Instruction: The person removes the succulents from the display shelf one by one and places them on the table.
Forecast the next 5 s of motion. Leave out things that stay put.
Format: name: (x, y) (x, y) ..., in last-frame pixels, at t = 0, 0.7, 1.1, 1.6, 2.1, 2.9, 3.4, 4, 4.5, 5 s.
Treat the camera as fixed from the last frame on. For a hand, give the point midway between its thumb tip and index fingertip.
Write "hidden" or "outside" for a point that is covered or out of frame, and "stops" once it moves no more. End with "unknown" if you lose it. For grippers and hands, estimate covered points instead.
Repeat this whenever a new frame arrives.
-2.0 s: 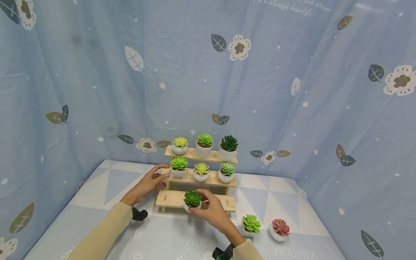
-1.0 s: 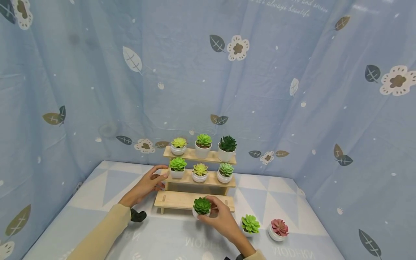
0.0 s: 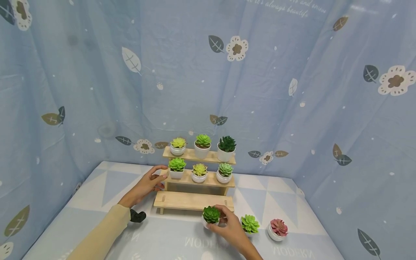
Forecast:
dark green rosette succulent in round white pot: (211, 217) (214, 221) (216, 223) stops
right hand: (208, 215) (211, 220) (213, 221) (214, 222) (213, 222) (214, 219) (221, 201) (226, 184) (227, 177) (225, 173)

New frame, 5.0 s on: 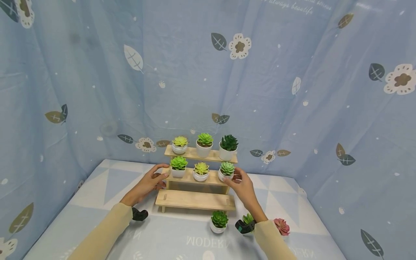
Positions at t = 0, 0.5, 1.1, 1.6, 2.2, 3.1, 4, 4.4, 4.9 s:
pale mint succulent in round white pot: (226, 171) (227, 171) (226, 171) (226, 172) (227, 174) (222, 177) (213, 187) (208, 191) (203, 196)
right hand: (227, 172) (225, 172) (224, 171) (224, 171) (224, 173) (219, 176) (209, 185) (205, 191) (198, 195)

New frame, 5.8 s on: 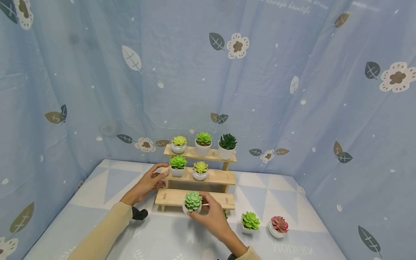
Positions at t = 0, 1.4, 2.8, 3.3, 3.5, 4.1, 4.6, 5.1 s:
pale mint succulent in round white pot: (192, 203) (186, 216) stops
right hand: (189, 203) (181, 215) (184, 217) (184, 216) (184, 216) (185, 210) (195, 190) (202, 179)

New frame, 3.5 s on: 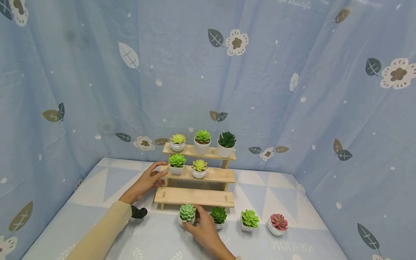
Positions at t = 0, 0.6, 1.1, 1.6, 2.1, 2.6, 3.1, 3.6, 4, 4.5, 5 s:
right hand: (183, 214) (184, 208) (194, 188) (201, 178) (201, 172) (199, 169) (198, 167) (197, 167) (197, 168) (196, 170) (193, 173)

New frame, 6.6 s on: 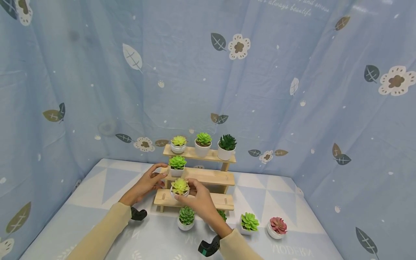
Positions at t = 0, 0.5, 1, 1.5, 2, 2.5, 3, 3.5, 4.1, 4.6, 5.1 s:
yellow-green succulent in round white pot: (180, 189) (172, 197) (167, 202) (163, 208) (156, 218) (153, 220) stops
right hand: (177, 188) (169, 195) (164, 200) (159, 207) (153, 218) (151, 220) (152, 218) (152, 221) (152, 222) (152, 216) (161, 202)

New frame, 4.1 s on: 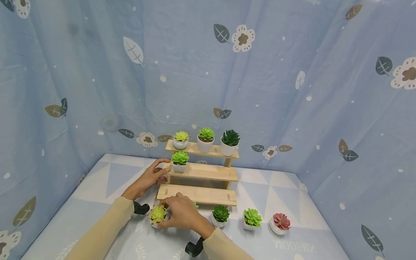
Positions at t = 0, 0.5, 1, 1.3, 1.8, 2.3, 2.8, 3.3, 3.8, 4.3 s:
right hand: (155, 217) (155, 211) (164, 197) (171, 188) (180, 176) (184, 170) (184, 166) (183, 164) (181, 160) (179, 160)

